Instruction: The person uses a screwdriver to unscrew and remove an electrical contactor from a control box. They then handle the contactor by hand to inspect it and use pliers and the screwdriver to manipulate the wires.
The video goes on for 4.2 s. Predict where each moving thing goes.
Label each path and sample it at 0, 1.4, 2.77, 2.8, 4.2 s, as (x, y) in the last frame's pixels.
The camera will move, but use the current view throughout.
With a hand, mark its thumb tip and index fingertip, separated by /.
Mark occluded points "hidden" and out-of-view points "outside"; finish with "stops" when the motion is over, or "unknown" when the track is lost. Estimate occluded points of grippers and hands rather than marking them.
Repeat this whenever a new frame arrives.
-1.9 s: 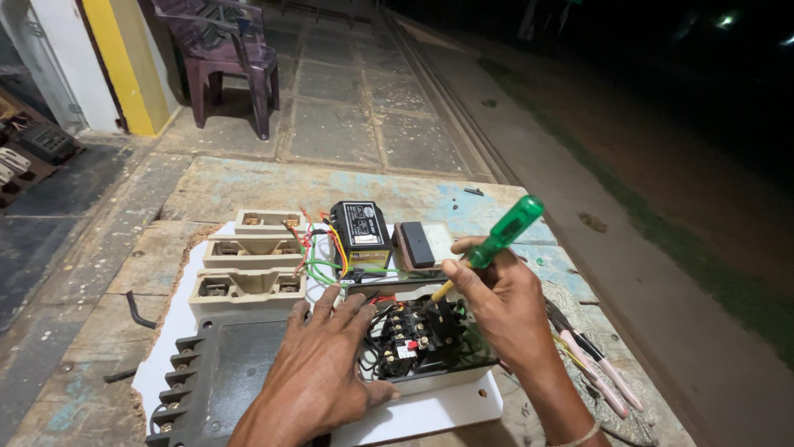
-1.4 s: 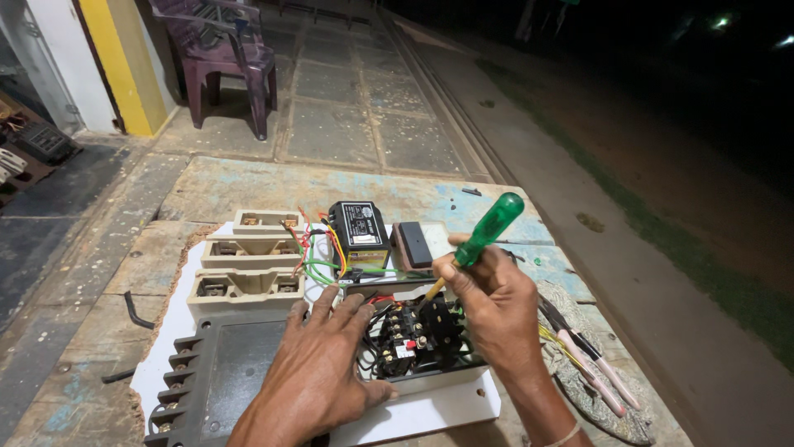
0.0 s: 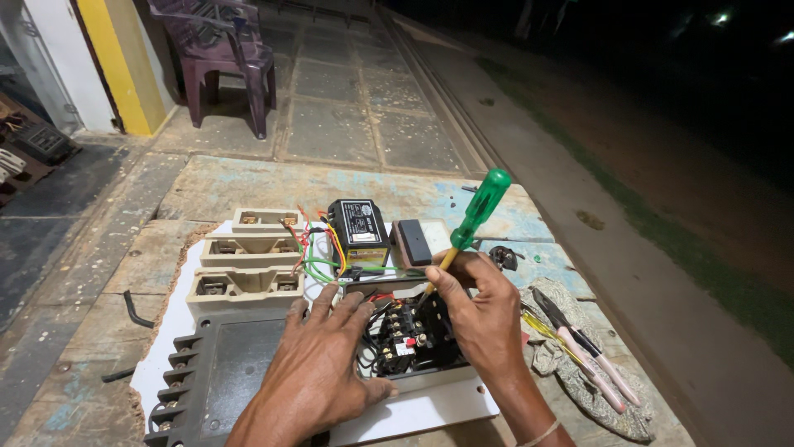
green-handled screwdriver: (462, 238) (550, 239) (570, 275) (570, 276) (573, 289)
left hand: (384, 398)/(370, 296) (385, 395)/(371, 296) (430, 369)/(411, 273) stops
right hand: (432, 271)/(436, 260) (521, 269)/(515, 249) (668, 242)/(589, 264) (666, 243)/(589, 265) (665, 259)/(580, 291)

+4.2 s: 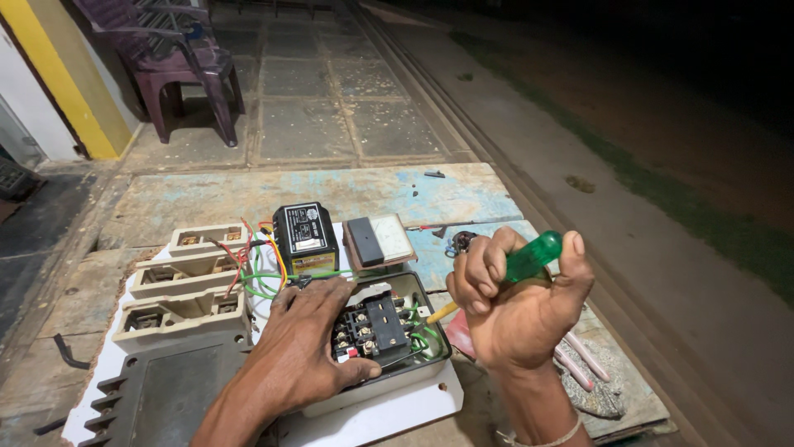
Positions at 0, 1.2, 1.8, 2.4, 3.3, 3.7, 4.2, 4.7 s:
green-handled screwdriver: (496, 279) (432, 258) (438, 247) (426, 261) (427, 258) (428, 259) (448, 261) (435, 258)
right hand: (587, 236)/(505, 280) (466, 186)/(435, 235) (457, 174)/(443, 222) (443, 165)/(431, 213) (459, 152)/(437, 236) (455, 157)/(433, 241) (506, 159)/(460, 214) (476, 154)/(452, 217)

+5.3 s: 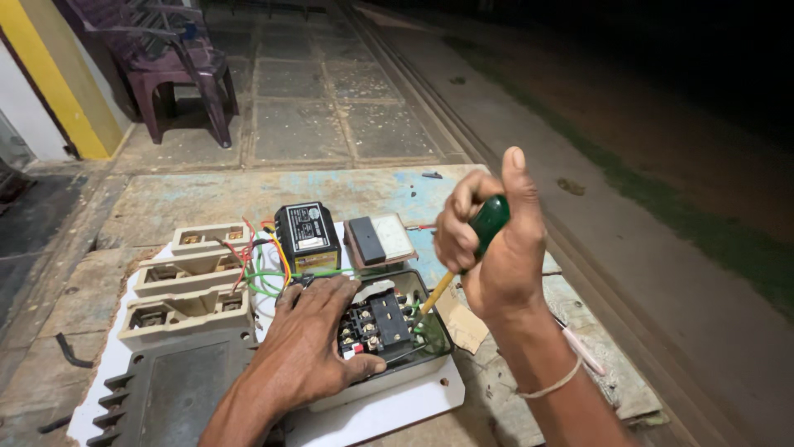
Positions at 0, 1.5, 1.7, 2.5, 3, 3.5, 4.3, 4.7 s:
green-handled screwdriver: (466, 250) (417, 253) (416, 253) (410, 252) (413, 252) (423, 245) (458, 257) (477, 252)
pink-handled pliers: (571, 339) (571, 339) (567, 306) (551, 293) (513, 328) (488, 325) stops
small red sandpaper piece: (464, 327) (477, 335) stops
left hand: (376, 370)/(353, 279) (435, 299)/(427, 317) (435, 299)/(429, 315) (428, 297)/(422, 315) (434, 297)/(427, 315) (429, 299)/(432, 312) (392, 366)/(373, 275) (396, 360)/(377, 274)
right hand: (525, 157)/(478, 217) (491, 336)/(487, 333) (502, 327)/(503, 323) (527, 308)/(547, 283) (510, 347)/(505, 313) (501, 232)/(470, 224) (492, 152)/(470, 204) (515, 154)/(512, 215)

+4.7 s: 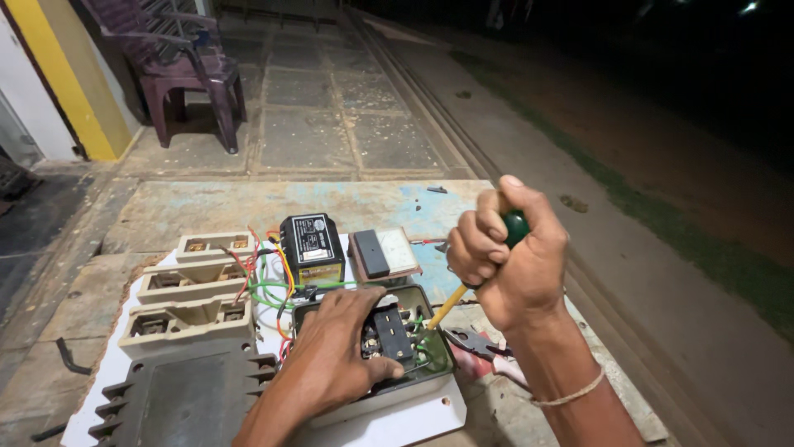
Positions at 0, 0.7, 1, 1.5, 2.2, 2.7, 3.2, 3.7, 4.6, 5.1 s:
green-handled screwdriver: (481, 269) (493, 257) (494, 262) (494, 264) (462, 256) (452, 251) (449, 254) (426, 260) (425, 251) (445, 249)
right hand: (520, 173)/(516, 233) (583, 182)/(538, 206) (588, 189)/(543, 210) (582, 194)/(540, 211) (509, 168)/(478, 200) (491, 164)/(465, 198) (472, 168)/(460, 204) (434, 168)/(440, 219) (424, 175)/(437, 231) (479, 163)/(452, 205)

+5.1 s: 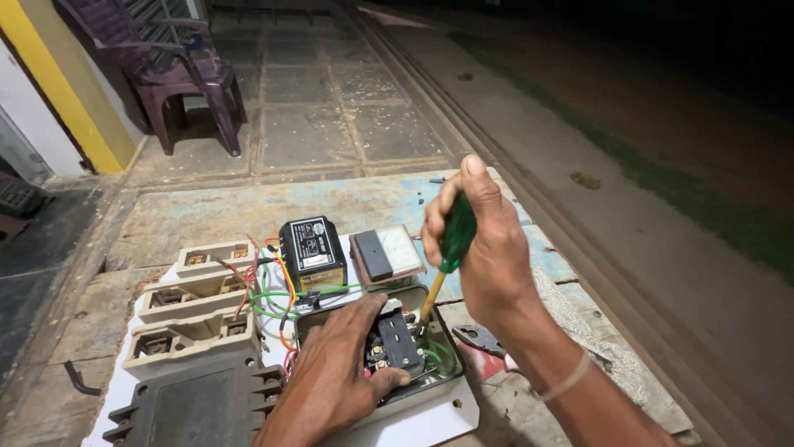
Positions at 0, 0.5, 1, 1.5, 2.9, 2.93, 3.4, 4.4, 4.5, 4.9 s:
green-handled screwdriver: (448, 261) (448, 261) (454, 254) (443, 270) (432, 266) (430, 266) (432, 264) (475, 254) (473, 254) (467, 247)
left hand: (405, 383)/(381, 291) (408, 384)/(385, 291) (407, 387)/(385, 292) (406, 386)/(386, 294) (420, 303)/(436, 300) (422, 303)/(432, 300) (434, 307)/(441, 305) (384, 325)/(415, 291) (382, 327)/(418, 292) (390, 324)/(422, 296)
right hand: (481, 165)/(453, 213) (467, 148)/(452, 216) (492, 148)/(449, 218) (465, 168)/(434, 218) (489, 163)/(425, 228) (482, 175)/(421, 232) (480, 201)/(421, 227) (547, 165)/(510, 204) (541, 163)/(507, 205) (528, 154)/(494, 196)

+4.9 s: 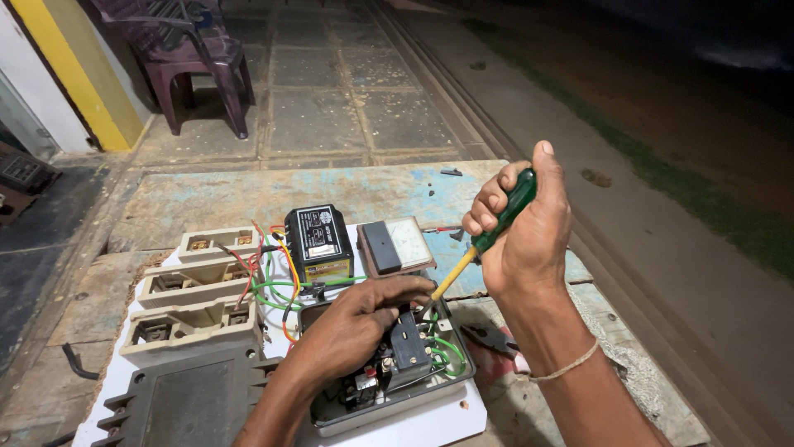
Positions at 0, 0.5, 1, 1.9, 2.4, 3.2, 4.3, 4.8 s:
green-handled screwdriver: (483, 242) (477, 241) (473, 239) (427, 259) (422, 243) (432, 246) (436, 237) (435, 239)
left hand: (397, 319)/(431, 291) (397, 319)/(430, 290) (397, 318)/(430, 289) (406, 300)/(425, 288) (406, 300)/(421, 286) (421, 292)/(431, 294) (432, 286)/(441, 291) (424, 283)/(452, 278)
right hand: (555, 143)/(515, 187) (543, 140)/(506, 187) (535, 135)/(500, 183) (431, 139)/(434, 205) (423, 146)/(413, 206) (450, 146)/(422, 205) (468, 128)/(424, 190) (468, 125)/(420, 186)

